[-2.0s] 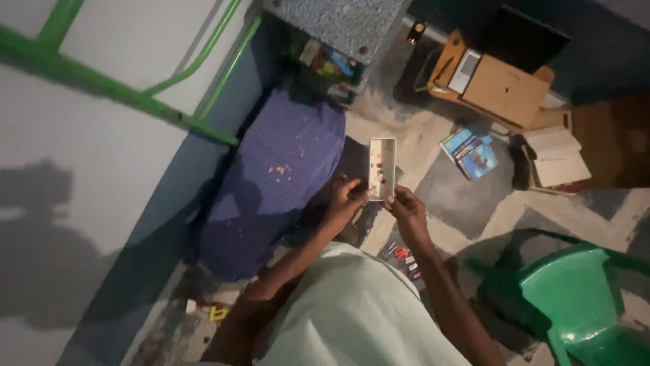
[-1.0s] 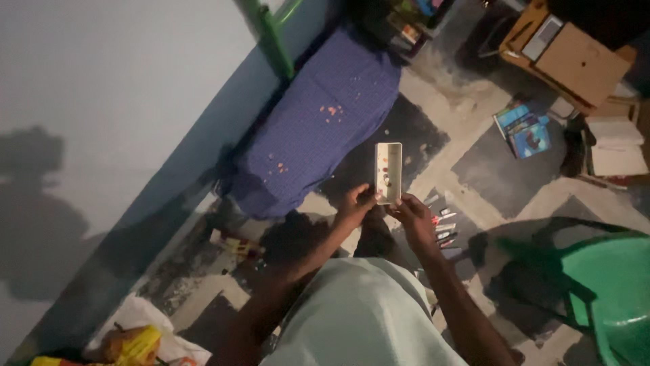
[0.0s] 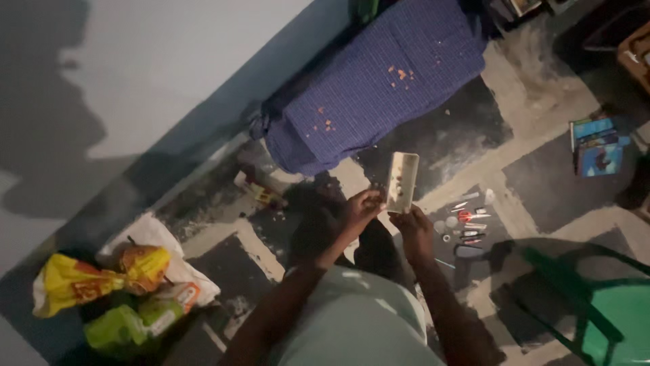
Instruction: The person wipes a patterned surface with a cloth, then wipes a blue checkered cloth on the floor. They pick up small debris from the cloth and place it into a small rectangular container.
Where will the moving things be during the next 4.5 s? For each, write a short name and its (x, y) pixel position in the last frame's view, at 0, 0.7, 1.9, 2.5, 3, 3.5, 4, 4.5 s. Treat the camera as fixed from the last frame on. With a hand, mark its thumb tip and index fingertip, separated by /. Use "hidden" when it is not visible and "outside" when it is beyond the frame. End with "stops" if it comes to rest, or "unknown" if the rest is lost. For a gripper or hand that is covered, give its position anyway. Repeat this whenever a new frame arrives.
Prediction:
small white rectangular container: (402, 182) (352, 177) (344, 160) (342, 160) (344, 158) stops
left hand: (382, 206)/(380, 198) (312, 131)/(311, 132) (320, 109)/(321, 107) (332, 145)/(333, 141) (333, 147)/(334, 143) (325, 123)/(327, 120) (327, 120)/(327, 118) (328, 142)/(327, 140)
right hand: (406, 211)/(399, 205) (341, 190)/(342, 189) (336, 172)/(338, 170) (337, 173)/(339, 171) (338, 171)/(340, 168) stops

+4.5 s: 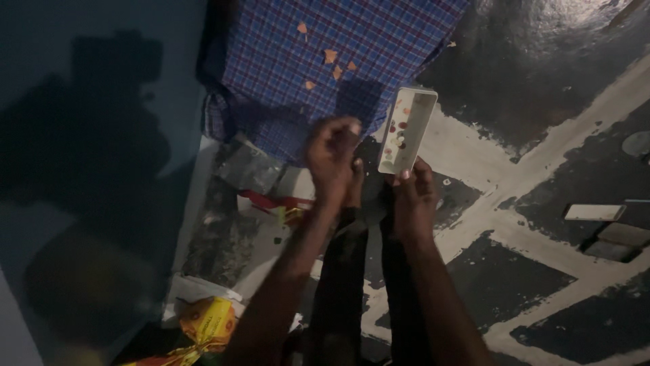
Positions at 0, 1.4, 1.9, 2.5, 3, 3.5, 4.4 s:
small white rectangular container: (407, 130) (457, 90) (562, 22) outside outside outside outside
left hand: (355, 129)/(352, 123) (304, 71)/(303, 62) (410, 38)/(408, 31) outside outside outside outside
right hand: (404, 172)/(406, 158) (452, 143)/(452, 126) (560, 90)/(555, 73) outside outside outside outside

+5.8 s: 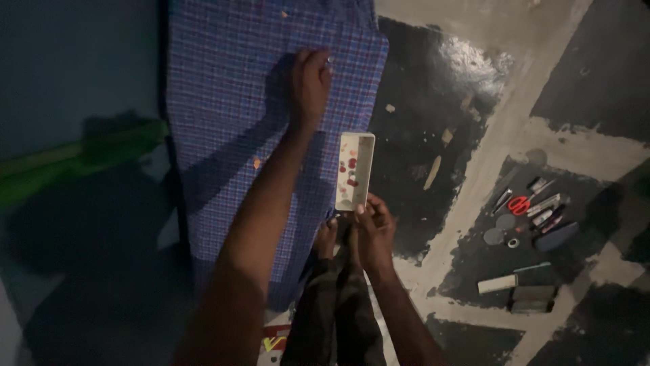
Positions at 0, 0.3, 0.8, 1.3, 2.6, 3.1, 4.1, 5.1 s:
small white rectangular container: (354, 171) (361, 169) (361, 150) (354, 169) outside hidden hidden hidden
left hand: (327, 71)/(326, 54) (330, 64)/(332, 56) (341, 158)/(337, 152) (341, 195)/(338, 188) outside unknown
right hand: (360, 207)/(362, 194) (364, 205)/(366, 193) (364, 187)/(366, 176) (357, 206)/(356, 196) outside unknown

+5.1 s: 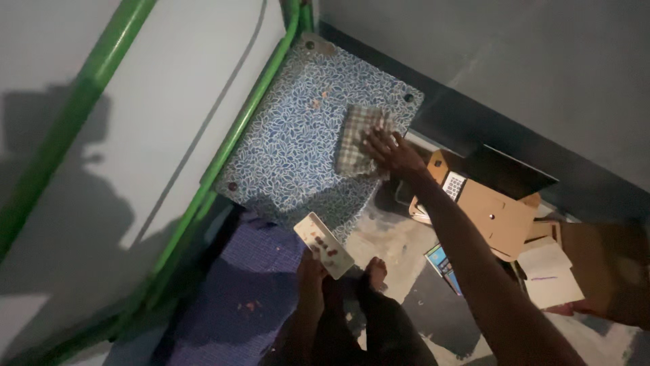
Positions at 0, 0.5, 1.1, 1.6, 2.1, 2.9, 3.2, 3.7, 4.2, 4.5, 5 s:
small white rectangular container: (324, 245) (307, 250) (331, 235) (385, 227) (408, 219) (409, 182) (399, 177) (406, 170) (413, 154) (413, 151) (416, 148)
beige checkered wiping cloth: (364, 141) (362, 142) (359, 154) (359, 154) (365, 151) (316, 157) (295, 146) (296, 72) (328, 93) (353, 107) (348, 118)
left hand: (315, 256)/(318, 247) (297, 255)/(304, 246) (319, 246)/(324, 235) (373, 222)/(366, 214) (365, 177)/(371, 144) (309, 158)/(304, 153) (305, 152)/(295, 142) (287, 83)/(280, 58) (326, 95)/(324, 88) (350, 110)/(347, 107) (345, 114)/(339, 106)
right hand: (376, 170)/(364, 144) (364, 163)/(364, 151) (367, 218)/(354, 213) (397, 239)/(390, 228) (416, 231)/(412, 223) (417, 187)/(410, 181) (409, 183)/(401, 177) (415, 176)/(408, 173) (419, 161)/(418, 156) (418, 158)/(417, 151) (422, 156)/(421, 149)

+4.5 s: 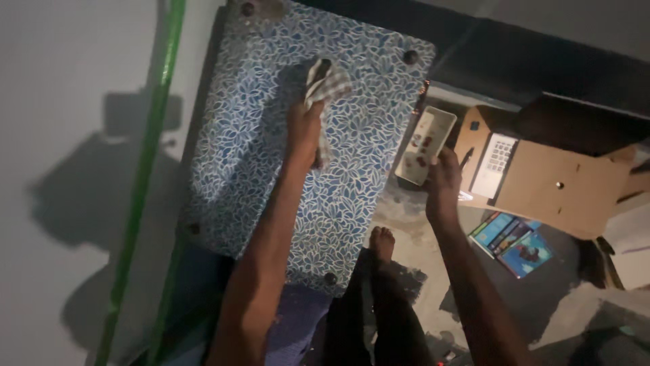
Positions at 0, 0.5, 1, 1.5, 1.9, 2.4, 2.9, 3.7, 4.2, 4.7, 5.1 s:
small white rectangular container: (426, 145) (429, 141) (424, 137) (422, 132) (425, 137) (420, 133) (429, 138) (423, 136) stops
beige checkered wiping cloth: (324, 97) (313, 122) (247, 83) (342, 102) (268, 94) (293, 112) (302, 48) (309, 102) (359, 111) (352, 107) (340, 107)
left hand: (322, 101)/(321, 95) (307, 117)/(302, 101) (251, 89)/(232, 63) (342, 112)/(336, 86) (262, 100)/(259, 86) (292, 127)/(286, 96) (306, 57)/(295, 26) (305, 111)/(300, 98) (352, 116)/(354, 104) (348, 121)/(334, 110) (334, 108)/(328, 92)
right hand: (434, 158)/(432, 144) (439, 154)/(438, 139) (431, 149)/(433, 133) (428, 144)/(430, 126) (432, 150)/(434, 130) (428, 144)/(425, 128) (436, 148)/(436, 132) (429, 148)/(431, 130) stops

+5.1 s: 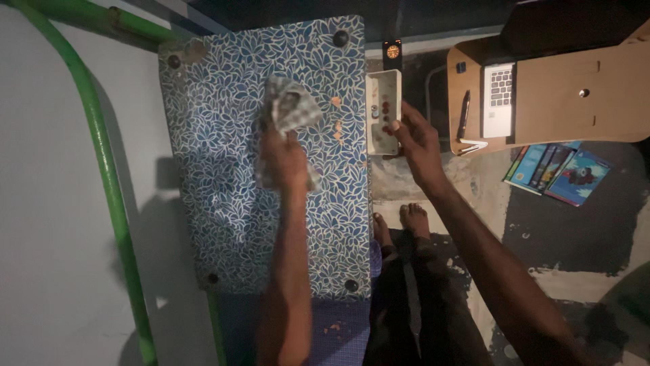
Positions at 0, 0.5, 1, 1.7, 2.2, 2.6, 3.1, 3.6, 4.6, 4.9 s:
small white rectangular container: (384, 113) (389, 124) (385, 112) (395, 146) (383, 121) (389, 117) (390, 113) (384, 101) (388, 93) (383, 65)
beige checkered wiping cloth: (290, 120) (375, 99) (311, 126) (370, 113) (310, 148) (270, 178) (168, 99) (287, 108) (176, 84) (278, 43)
squarish orange debris flake: (335, 101) (352, 100) (370, 100) hidden hidden hidden hidden hidden hidden hidden
left hand: (287, 123)/(277, 108) (368, 114)/(364, 108) (306, 125)/(291, 109) (379, 132)/(366, 109) (292, 148)/(284, 144) (236, 178)/(263, 156) (168, 121)/(138, 94) (302, 115)/(295, 71) (188, 77)/(163, 46) (298, 49)/(290, 3)
right hand: (394, 124)/(394, 102) (395, 121)/(392, 103) (398, 124)/(396, 106) (395, 128)/(390, 118) (392, 131)/(389, 112) (401, 128)/(400, 107) (401, 121)/(397, 101) (395, 112)/(392, 92) (399, 101)/(395, 83) (388, 75)/(385, 56)

